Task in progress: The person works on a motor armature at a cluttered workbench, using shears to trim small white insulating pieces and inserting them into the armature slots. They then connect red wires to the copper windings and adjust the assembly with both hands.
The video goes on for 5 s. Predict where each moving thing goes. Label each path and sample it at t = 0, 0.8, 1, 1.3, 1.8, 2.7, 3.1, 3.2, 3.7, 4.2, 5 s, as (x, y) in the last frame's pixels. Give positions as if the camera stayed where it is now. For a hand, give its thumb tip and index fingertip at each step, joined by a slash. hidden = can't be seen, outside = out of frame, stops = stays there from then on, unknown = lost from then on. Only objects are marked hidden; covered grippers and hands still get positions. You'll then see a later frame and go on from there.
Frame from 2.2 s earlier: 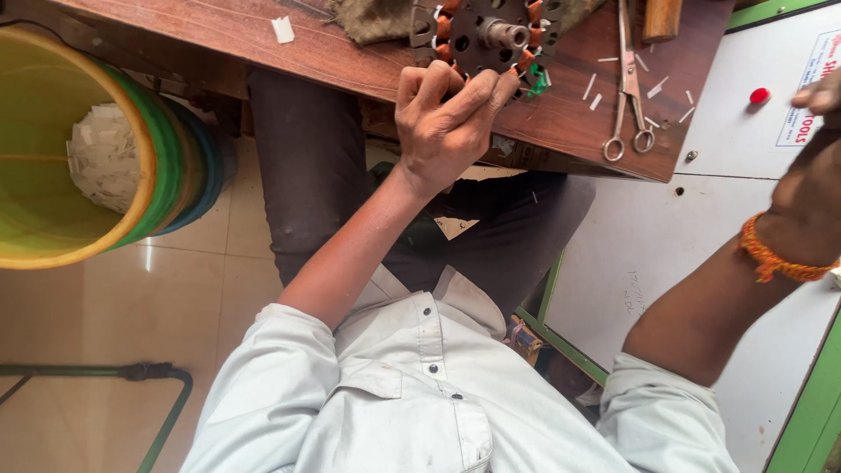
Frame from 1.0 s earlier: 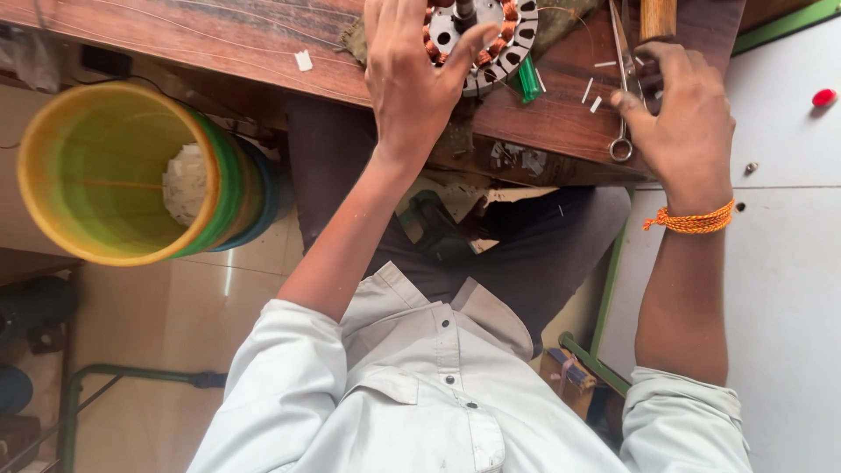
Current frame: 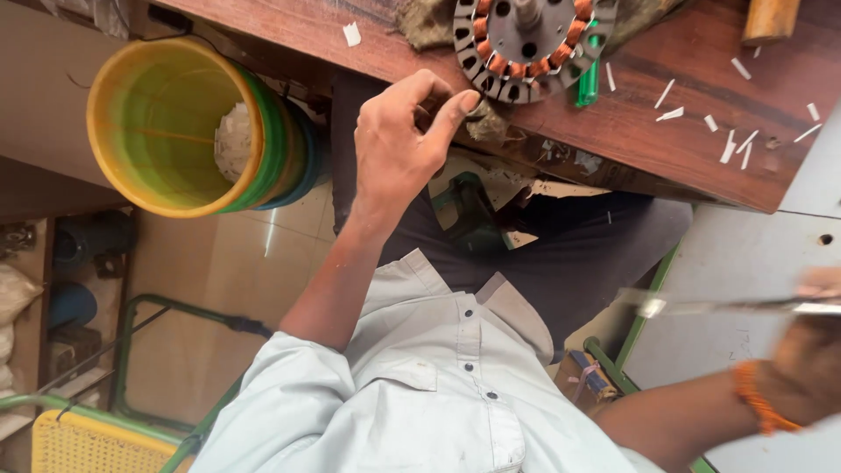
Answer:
metal scissors: (749, 307) (529, 272) (532, 274) (533, 269) (449, 170) (447, 173) (501, 184) (513, 187) (561, 222) (563, 207) (498, 192)
left hand: (475, 90)/(450, 101) (453, 114)/(471, 114) (475, 151)/(488, 158) (423, 158)/(436, 166) (414, 163)/(420, 173) (410, 161)/(419, 173) (410, 163)/(422, 172) (428, 181)/(440, 189) (555, 167)/(577, 157) (502, 193)/(515, 199) (481, 187)/(496, 187)
right hand: outside (537, 256)/(534, 232) (540, 258)/(532, 242) (535, 249)/(528, 240) (450, 173)/(439, 154) (460, 164)/(444, 144) (481, 186)/(482, 175) (501, 193)/(500, 188) (528, 225)/(531, 225) (541, 199)/(544, 185) (513, 176)/(498, 159)

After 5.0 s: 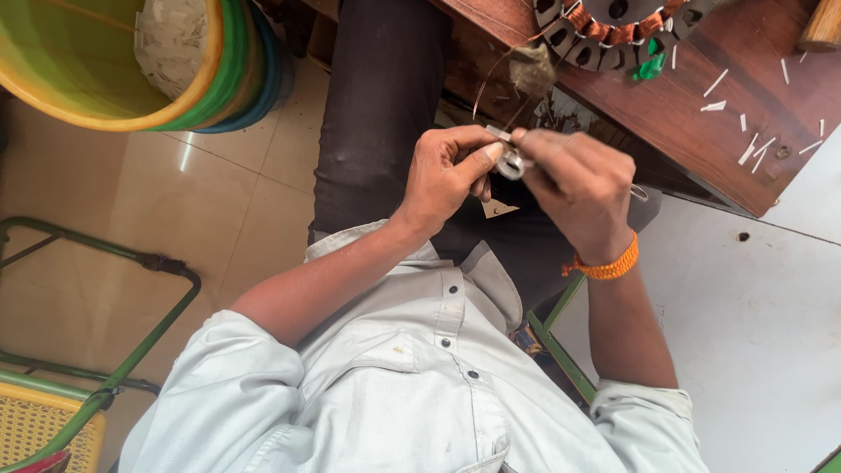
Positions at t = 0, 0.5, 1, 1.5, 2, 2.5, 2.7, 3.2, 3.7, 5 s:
metal scissors: (513, 158) (721, 84) outside (701, 109) stops
pair of red lead wires: hidden hidden outside outside (487, 95) (365, 205) (369, 193) (427, 157) (392, 115) (400, 100)
left hand: (498, 150)/(511, 153) (501, 193)/(503, 201) outside unknown
right hand: (537, 144)/(531, 123) (668, 91)/(675, 74) outside outside/(822, 129) outside (411, 270)/(417, 260) (422, 262)/(422, 244) (557, 228)/(588, 202) (556, 196)/(553, 191) (608, 150)/(622, 142)

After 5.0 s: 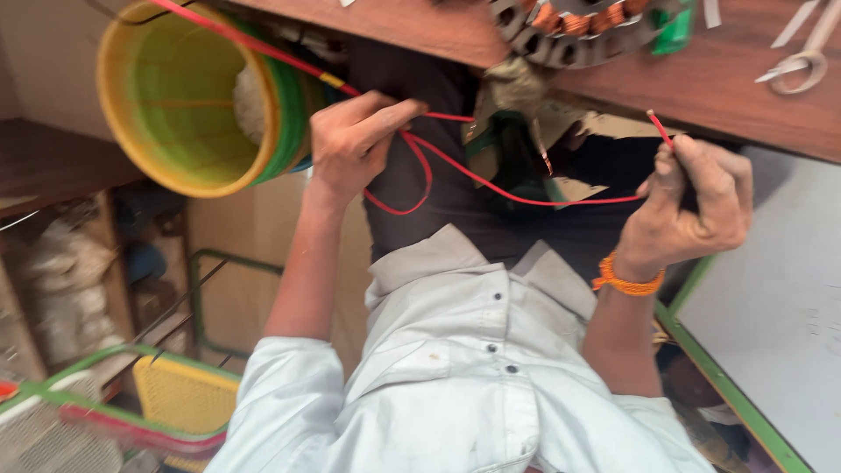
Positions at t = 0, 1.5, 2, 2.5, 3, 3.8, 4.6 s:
right hand: (664, 137)/(677, 127) (673, 99)/(688, 84) (684, 96)/(695, 87) (672, 115)/(684, 105) (645, 139)/(658, 130) (696, 96)/(711, 86) (593, 129)/(595, 123)

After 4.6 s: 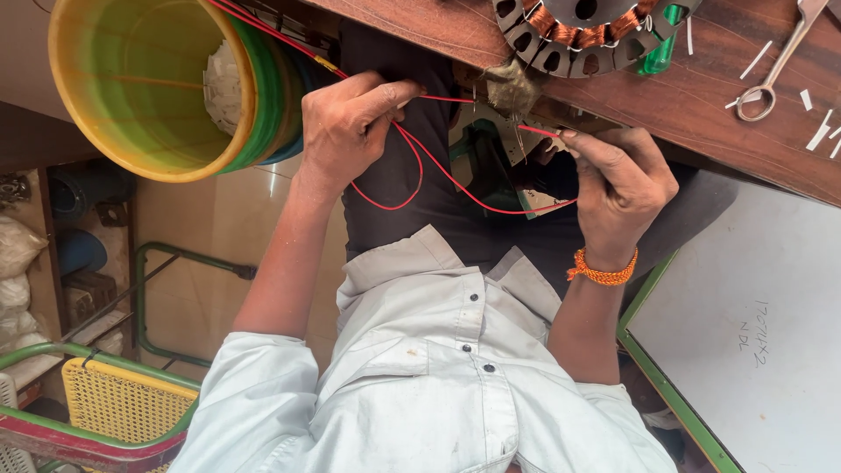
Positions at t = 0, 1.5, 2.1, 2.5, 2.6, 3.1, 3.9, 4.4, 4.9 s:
pair of red lead wires: (407, 135) (406, 132) (407, 136) (406, 135) (406, 135) (408, 133) (449, 125) (458, 61) outside
left hand: (387, 98)/(414, 90) (389, 95)/(413, 88) (391, 96)/(413, 91) (391, 95)/(414, 89) (390, 94)/(414, 89) (388, 98)/(413, 85) (270, 153)/(282, 102) unknown
right hand: (571, 138)/(573, 130) (650, 127)/(661, 119) (568, 140)/(567, 131) (588, 142)/(583, 131) (617, 145)/(621, 131) (660, 107)/(670, 99) (720, 202)/(741, 165) outside unknown

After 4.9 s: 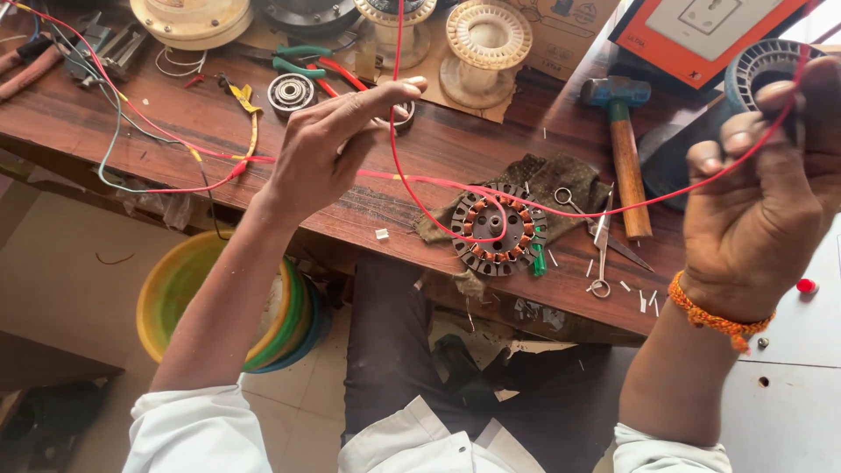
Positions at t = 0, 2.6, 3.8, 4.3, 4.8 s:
pair of red lead wires: (453, 185) (467, 129) (461, 133) hidden hidden
right hand: (770, 137)/(799, 107) outside outside unknown

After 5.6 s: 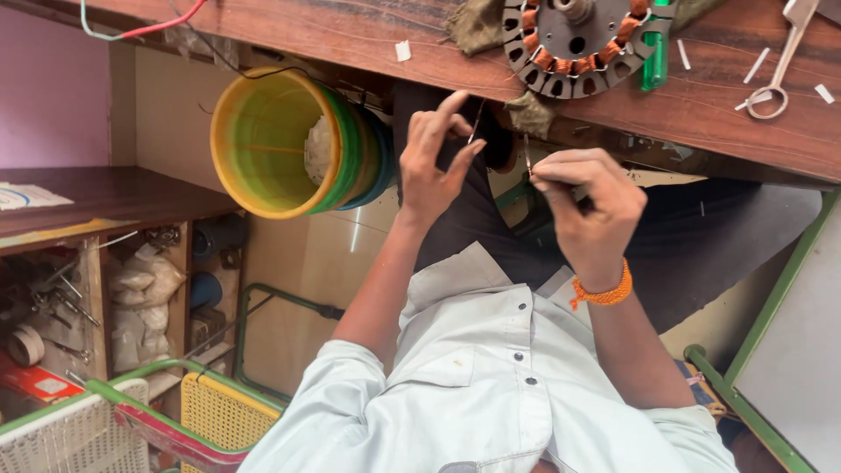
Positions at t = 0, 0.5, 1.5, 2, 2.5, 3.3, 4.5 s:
motor armature with copper windings: (585, 24) (585, 24) (585, 24) (582, 11) outside outside outside
left hand: (479, 142)/(455, 96) (528, 146)/(532, 126) (474, 21)/(463, 3) outside unknown
right hand: (538, 169)/(545, 168) (558, 179)/(559, 171) (639, 150)/(641, 149) (582, 15)/outside outside outside outside

